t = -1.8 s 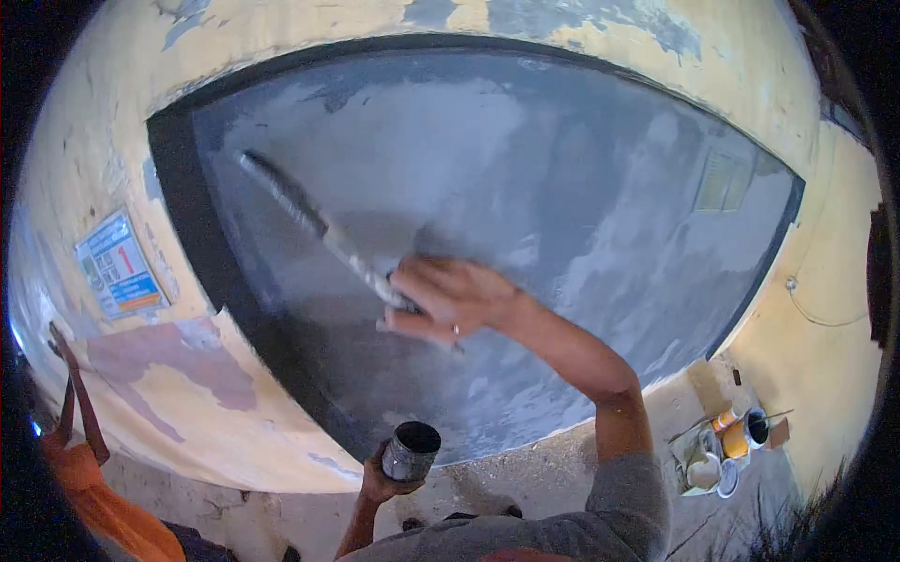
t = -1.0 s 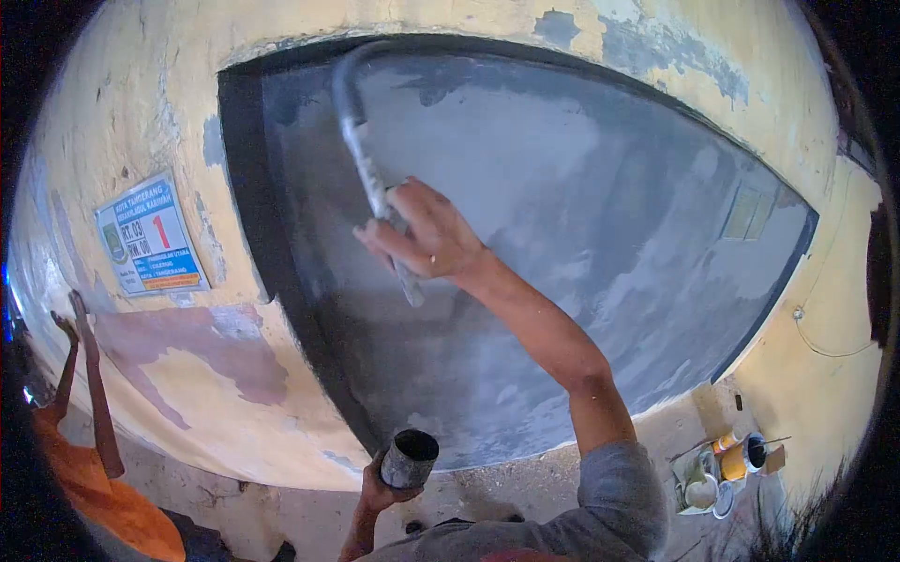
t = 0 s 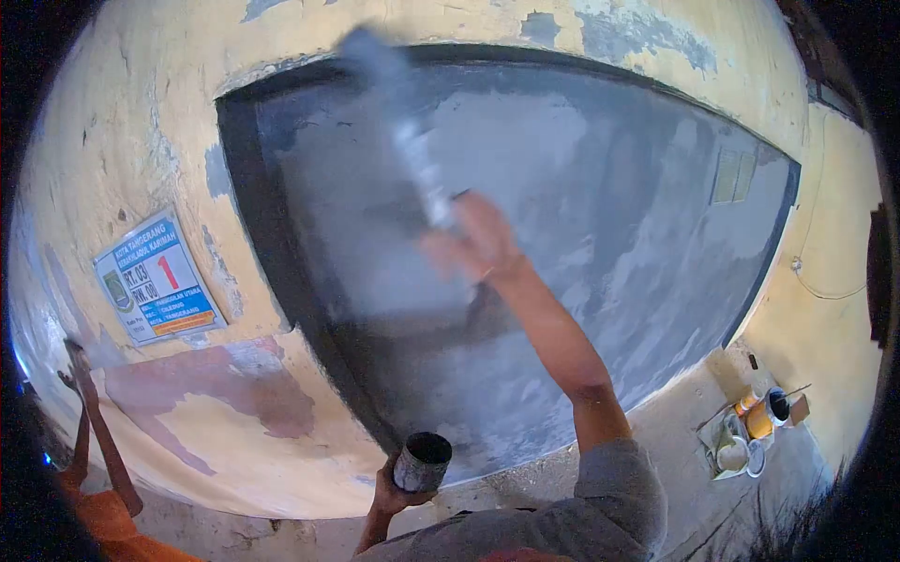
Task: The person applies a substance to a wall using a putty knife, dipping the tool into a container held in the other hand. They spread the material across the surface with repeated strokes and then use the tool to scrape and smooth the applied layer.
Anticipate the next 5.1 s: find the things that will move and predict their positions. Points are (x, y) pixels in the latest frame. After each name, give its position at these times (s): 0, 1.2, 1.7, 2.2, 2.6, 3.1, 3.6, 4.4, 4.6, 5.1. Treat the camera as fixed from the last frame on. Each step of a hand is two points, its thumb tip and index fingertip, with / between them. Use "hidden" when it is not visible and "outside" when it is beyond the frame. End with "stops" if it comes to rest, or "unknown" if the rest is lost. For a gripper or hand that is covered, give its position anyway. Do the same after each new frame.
paint-stained cylindrical can: (422, 462) (414, 481) (453, 485) (652, 436) (733, 408) (765, 342) (773, 324) (775, 340) (752, 338) (686, 341)
long-handled flat paintbrush: (415, 155) (458, 155) (645, 245) (713, 359) (733, 407) (743, 442) (766, 415) (754, 295) (762, 235) (748, 204)
left hand: (434, 491)/(414, 453) (427, 505)/(407, 472) (467, 511)/(443, 475) (660, 462)/(640, 432) (735, 436)/(726, 400) (769, 359)/(761, 333) (782, 341)/(769, 321) (787, 352)/(768, 337) (766, 348)/(742, 337) (702, 351)/(673, 343)
right hand: (435, 233)/(449, 222) (434, 209)/(440, 214) (641, 276)/(637, 271) (694, 503)/(683, 502) (719, 494)/(708, 498) (756, 436)/(747, 443) (768, 410)/(761, 418) (751, 293)/(749, 295) (759, 236)/(759, 217) (727, 181)/(733, 154)

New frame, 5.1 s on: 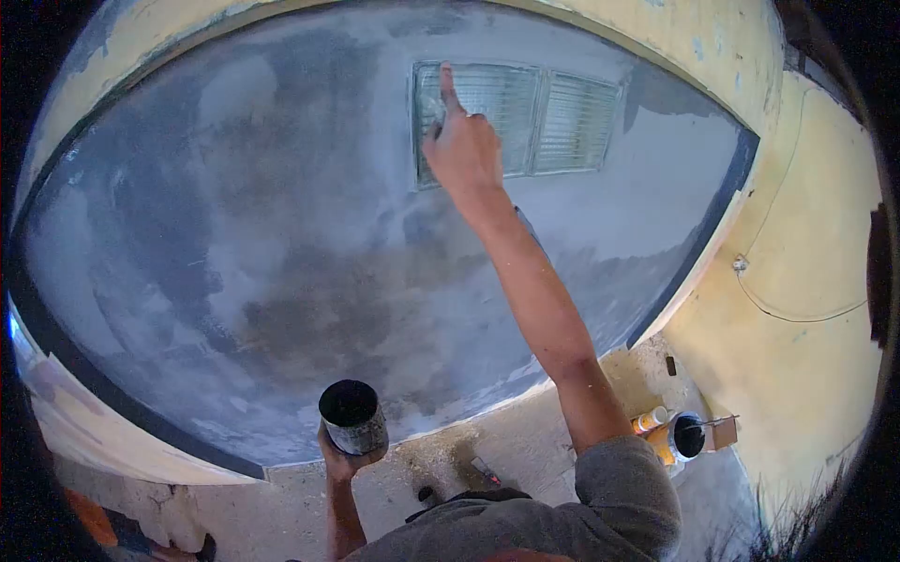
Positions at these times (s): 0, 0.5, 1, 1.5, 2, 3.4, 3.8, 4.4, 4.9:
paint-stained cylindrical can: (353, 417) (366, 394) (376, 386) (497, 371) (553, 379) (479, 498) (475, 521) (507, 519) (513, 529)
long-handled flat paintbrush: (511, 183) (465, 112) (586, 365) (654, 501) (677, 462) (622, 415) (631, 448) (663, 482) (616, 526)
left hand: (368, 445)/(340, 412) (335, 396)/(365, 384) (382, 407)/(374, 374) (504, 408)/(501, 375) (559, 411)/(557, 380) (517, 524)/(481, 491) (504, 545)/(474, 518) (524, 542)/(491, 510) (522, 549)/(494, 522)
right hand: (440, 136)/(460, 70) (465, 124)/(479, 82) (575, 361)/(576, 354) (675, 493)/(681, 493) (696, 456)/(695, 453) (655, 421)/(645, 428) (675, 443)/(663, 442) (708, 483)/(705, 474) (637, 511)/(647, 509)

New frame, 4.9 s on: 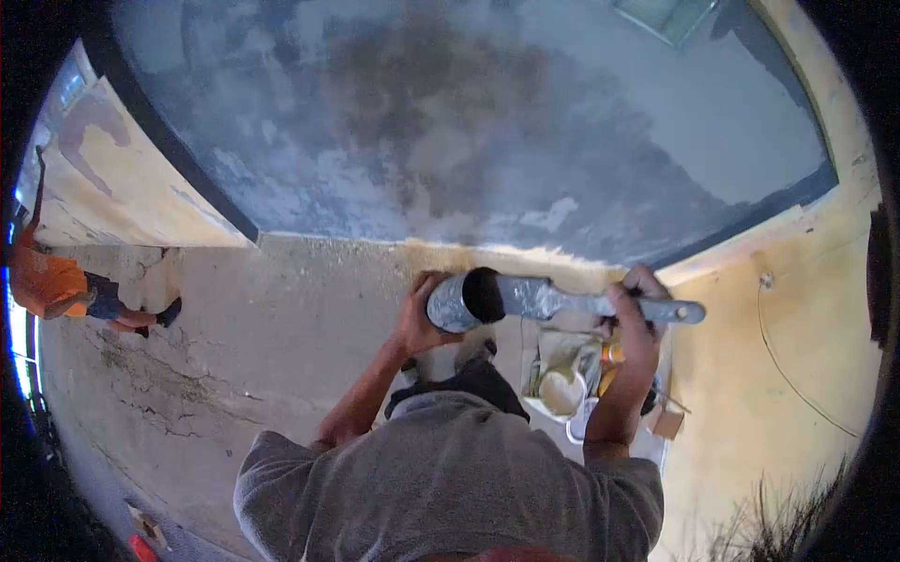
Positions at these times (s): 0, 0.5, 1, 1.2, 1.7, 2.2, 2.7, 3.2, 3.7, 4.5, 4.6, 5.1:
paint-stained cylindrical can: (465, 301) (480, 308) (486, 313) (487, 313) (485, 301) (464, 275) (460, 264) (436, 244) (433, 214) (263, 194) (240, 195) (215, 189)
long-handled flat paintbrush: (579, 302) (551, 310) (561, 311) (577, 319) (592, 326) (587, 312) (584, 287) (577, 283) (584, 176) outside outside outside
left hand: (461, 332)/(451, 281) (470, 336)/(464, 279) (479, 343)/(477, 286) (480, 341)/(477, 287) (479, 328)/(471, 277) (468, 302)/(445, 256) (459, 295)/(436, 248) (444, 277)/(412, 236) (453, 247)/(411, 216) (295, 209)/(263, 202) (269, 209)/(240, 203) (237, 201)/(212, 195)
right hand: (610, 288)/(620, 303) (539, 299)/(553, 307) (542, 301)/(552, 310) (561, 309)/(566, 316) (619, 332)/(630, 319) (640, 313)/(637, 312) (637, 299)/(629, 298) (624, 299)/(617, 296) (632, 202)/(620, 200) outside outside outside

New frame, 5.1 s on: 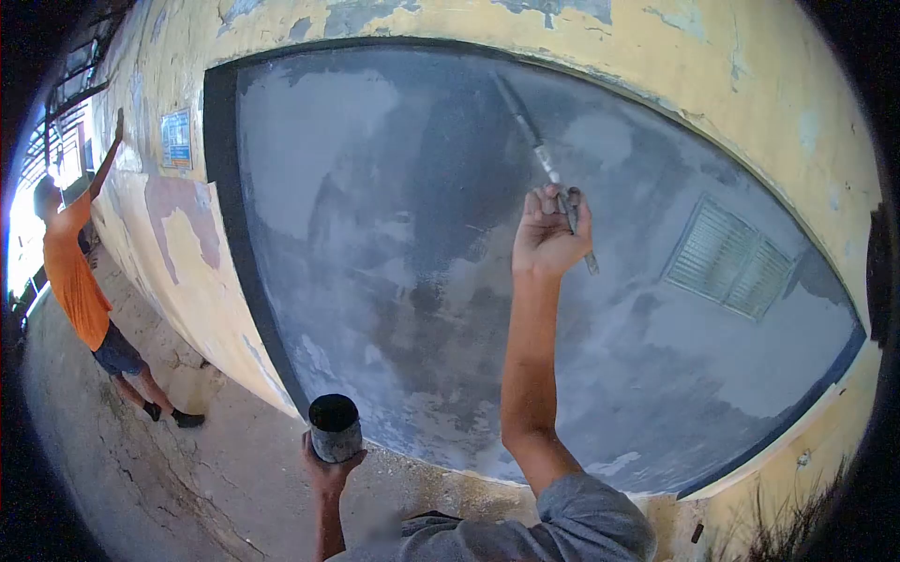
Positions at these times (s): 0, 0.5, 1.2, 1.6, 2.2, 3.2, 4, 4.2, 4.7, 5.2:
paint-stained cylindrical can: (335, 429) (345, 432) (352, 427) (354, 426) (364, 412) (371, 410) (333, 370) (303, 354) (311, 344) (324, 345)
long-handled flat paintbrush: (547, 164) (514, 118) (520, 112) (530, 115) (556, 122) (569, 179) (485, 127) (483, 114) (464, 130) (497, 125)
left hand: (362, 455)/(327, 430) (370, 458)/(336, 434) (374, 452)/(341, 429) (375, 452)/(342, 429) (381, 441)/(350, 412) (392, 439)/(360, 410) (350, 395)/(324, 369) (317, 382)/(298, 355) (321, 372)/(305, 344) (333, 375)/(318, 343)
right hand: (588, 195)/(575, 192) (558, 146)/(544, 148) (575, 130)/(556, 129) (571, 139)/(557, 140) (600, 152)/(582, 149) (610, 221)/(594, 222) (524, 156)/(508, 159) (517, 145)/(500, 148) (488, 157)/(477, 162) (511, 155)/(508, 151)

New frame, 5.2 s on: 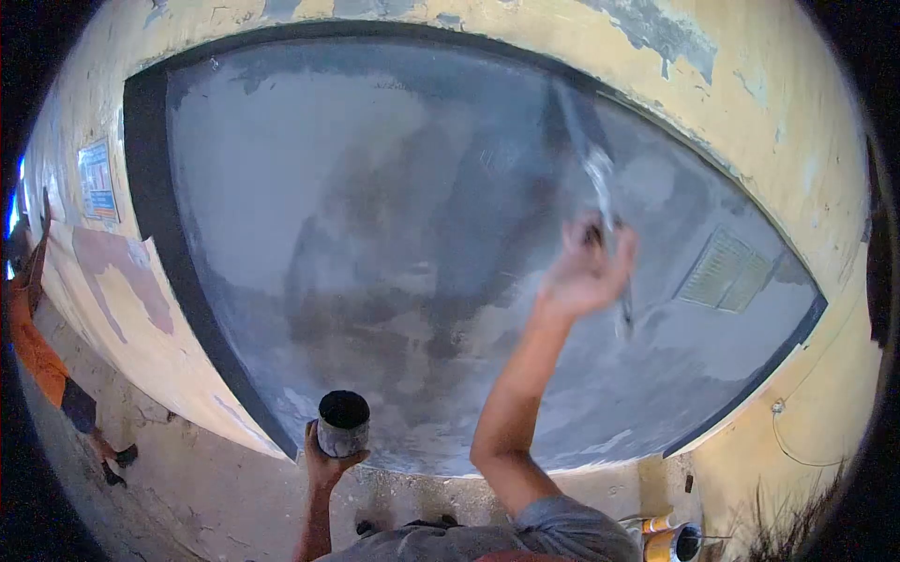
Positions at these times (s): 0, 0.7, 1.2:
paint-stained cylindrical can: (343, 423) (349, 419) (366, 419)
long-handled flat paintbrush: (602, 190) (493, 155) (602, 200)
left hand: (365, 455)/(334, 422) (368, 450)/(340, 420) (385, 451)/(359, 416)
right hand: (627, 236)/(612, 223) (487, 183)/(480, 185) (604, 225)/(598, 218)

